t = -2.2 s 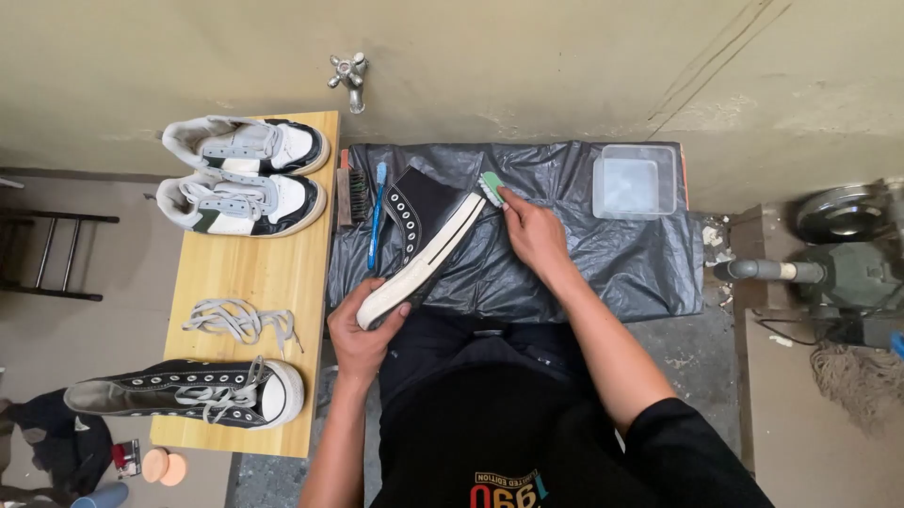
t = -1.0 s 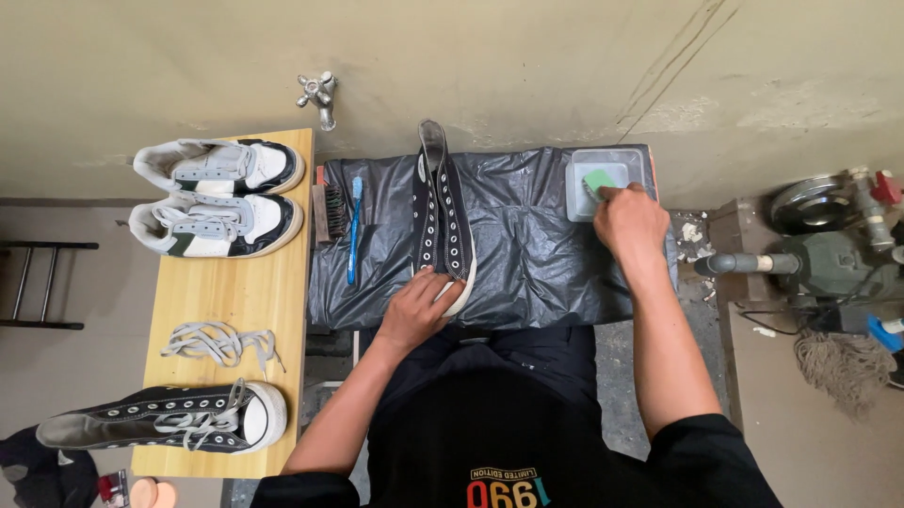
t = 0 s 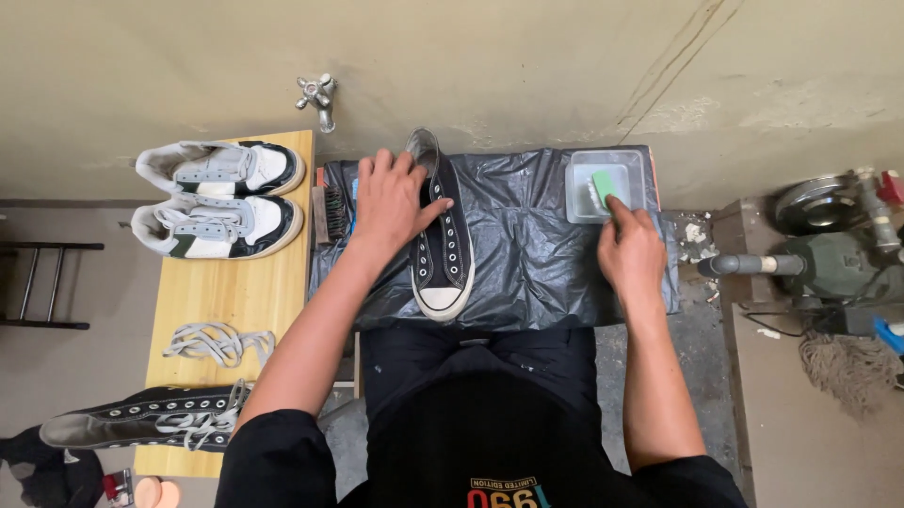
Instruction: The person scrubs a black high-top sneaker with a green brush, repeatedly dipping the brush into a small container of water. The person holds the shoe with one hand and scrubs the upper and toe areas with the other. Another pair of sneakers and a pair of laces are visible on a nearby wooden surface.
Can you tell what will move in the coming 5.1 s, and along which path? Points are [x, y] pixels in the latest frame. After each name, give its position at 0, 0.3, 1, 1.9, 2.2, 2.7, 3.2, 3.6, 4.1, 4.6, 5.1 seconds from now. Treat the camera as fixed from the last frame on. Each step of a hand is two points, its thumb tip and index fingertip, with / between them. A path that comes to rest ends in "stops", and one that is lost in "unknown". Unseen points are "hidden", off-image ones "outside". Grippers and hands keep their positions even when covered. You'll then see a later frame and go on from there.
green scrub brush: [603, 195] [599, 186] [529, 238] [494, 203] [453, 152] [484, 264] [461, 167] [474, 269] [461, 167] [480, 244] [467, 200]
left hand: [444, 208]/[420, 178] [443, 187]/[430, 181] [506, 220]/[456, 183] [439, 185]/[446, 193] [444, 177]/[454, 187] [428, 206]/[446, 203] [436, 198]/[447, 196] [435, 210]/[444, 208] [444, 187]/[457, 181] [429, 194]/[443, 190] [431, 180]/[456, 175]
right hand: [611, 225]/[607, 201] [592, 230]/[600, 191] [543, 270]/[538, 240] [508, 233]/[502, 202] [466, 181]/[457, 152] [502, 304]/[486, 268] [470, 206]/[463, 171] [492, 310]/[479, 273] [466, 207]/[464, 171] [500, 277]/[490, 246] [475, 239]/[469, 205]

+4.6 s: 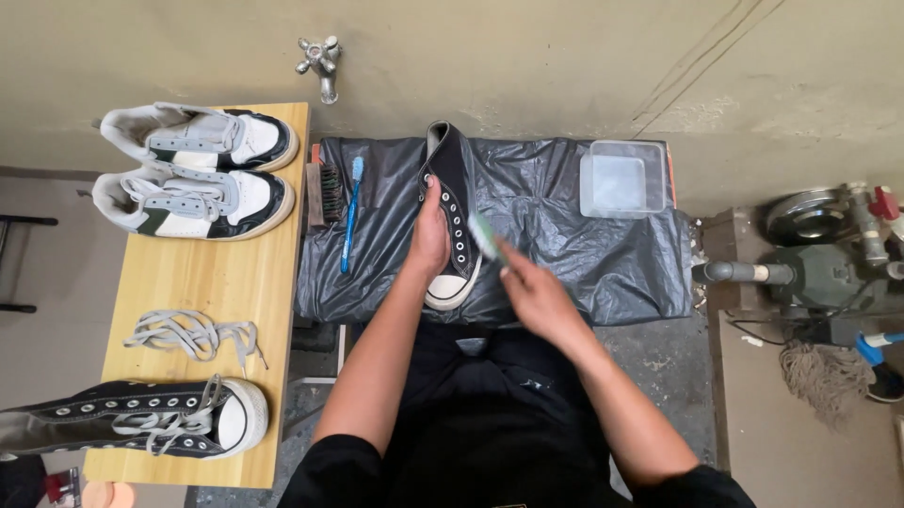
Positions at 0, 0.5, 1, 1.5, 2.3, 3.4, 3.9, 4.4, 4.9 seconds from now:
green scrub brush: [484, 237] [471, 190] [508, 213] [462, 193] [465, 161] [473, 246] [488, 266] [468, 184] [482, 127]
left hand: [428, 183]/[441, 181] [432, 168]/[456, 165] [429, 173]/[447, 171] [437, 170]/[455, 166] [433, 174]/[458, 169] [423, 177]/[444, 173] [424, 175]/[448, 171] [424, 164]/[431, 172] [442, 172]/[448, 171]
right hand: [504, 273]/[494, 240] [478, 232]/[473, 196] [523, 247]/[517, 210] [467, 233]/[464, 197] [470, 205]/[469, 167] [487, 283]/[473, 251] [507, 287]/[502, 258] [476, 204]/[480, 195] [487, 142]/[486, 111]

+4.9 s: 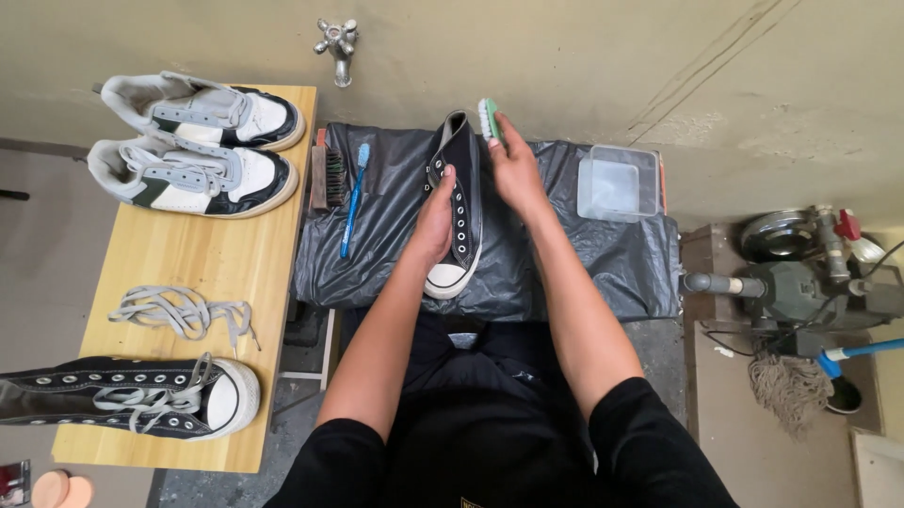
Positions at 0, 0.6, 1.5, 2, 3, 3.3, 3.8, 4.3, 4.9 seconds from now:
green scrub brush: [490, 124] [466, 215] [469, 239] [472, 141] [470, 186] [470, 265] [480, 217] [506, 217] [471, 257]
left hand: [454, 161]/[456, 164] [439, 169]/[454, 173] [434, 172]/[453, 173] [474, 155]/[475, 162] [453, 166]/[468, 173] [448, 165]/[455, 172] [455, 159]/[457, 169] [447, 162]/[453, 169] [442, 168]/[449, 174]
right hand: [495, 139]/[495, 109] [479, 249]/[469, 211] [492, 272]/[471, 238] [480, 166]/[474, 128] [478, 228]/[468, 189] [493, 302]/[467, 269] [504, 266]/[476, 223] [524, 238]/[504, 210] [494, 293]/[469, 260]

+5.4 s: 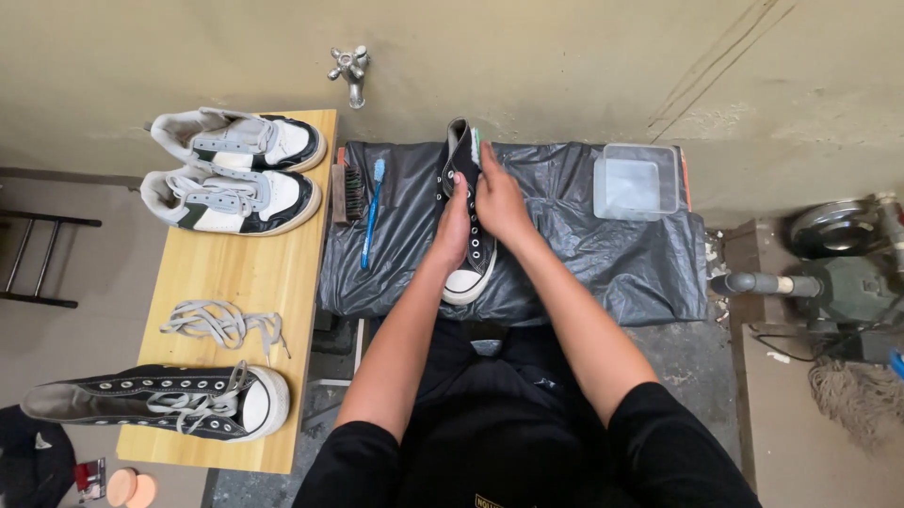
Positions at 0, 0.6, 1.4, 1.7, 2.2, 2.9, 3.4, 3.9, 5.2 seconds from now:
green scrub brush: [477, 147] [521, 247] [636, 168] [622, 173] [511, 157] [456, 227] [483, 159] [487, 151] [450, 196]
left hand: [460, 169]/[470, 178] [480, 178]/[479, 187] [478, 152]/[488, 163] [428, 161]/[455, 160] [437, 152]/[477, 164] [447, 154]/[482, 173] [442, 149]/[480, 164] [451, 153]/[483, 163] [412, 145]/[476, 171]
right hand: [483, 178]/[479, 142] [537, 274]/[522, 239] [646, 194]/[632, 175] [616, 210]/[622, 169] [526, 188]/[515, 156] [485, 256]/[460, 238] [494, 193]/[483, 163] [502, 178]/[489, 149] [467, 219]/[456, 191]

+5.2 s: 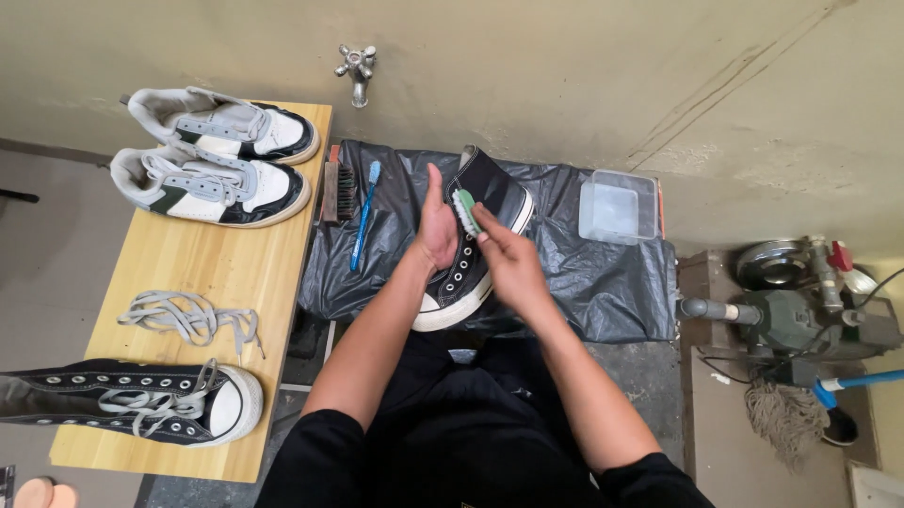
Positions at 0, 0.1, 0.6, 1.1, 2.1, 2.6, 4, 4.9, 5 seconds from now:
unlaced black high-top sneaker: [473, 243] [474, 244] [491, 254] [497, 258] [492, 260] [495, 259] [497, 255] [470, 235] [472, 232]
green scrub brush: [466, 213] [506, 184] [498, 210] [541, 189] [513, 222] [542, 195] [540, 271] [535, 199] [532, 191]
left hand: [429, 158]/[487, 190] [433, 162]/[502, 180] [485, 198]/[514, 213] [477, 182]/[532, 198] [494, 213]/[512, 216] [504, 201]/[523, 209] [501, 224]/[495, 242] [455, 177]/[472, 201] [469, 165]/[491, 195]
right hand: [481, 236]/[472, 208] [519, 207]/[516, 179] [497, 251]/[498, 212] [542, 217]/[547, 186] [521, 261]/[512, 227] [548, 225]/[546, 195] [551, 300]/[542, 271] [545, 235]/[537, 207] [542, 226]/[534, 199]

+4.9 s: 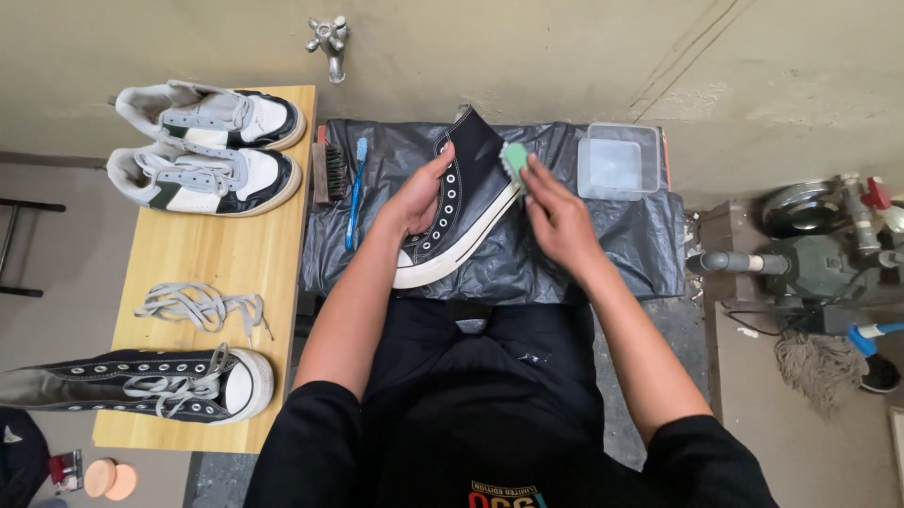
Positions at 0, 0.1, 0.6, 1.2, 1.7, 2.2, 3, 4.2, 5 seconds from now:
green scrub brush: [516, 162] [514, 153] [457, 226] [449, 240] [485, 184] [528, 151] [509, 146] [483, 160] [470, 200]
left hand: [440, 146]/[462, 170] [449, 132]/[477, 162] [443, 134]/[469, 159] [456, 126]/[485, 157] [443, 143]/[465, 167] [459, 133]/[488, 162] [458, 132]/[486, 158] [426, 259]/[423, 234] [426, 261]/[422, 246]
right hand: [530, 199]/[518, 170] [528, 190]/[516, 162] [479, 256]/[460, 236] [478, 270]/[452, 249] [496, 230]/[481, 198] [539, 179]/[529, 151] [517, 181]/[510, 150] [504, 206]/[485, 173] [494, 244]/[472, 214]

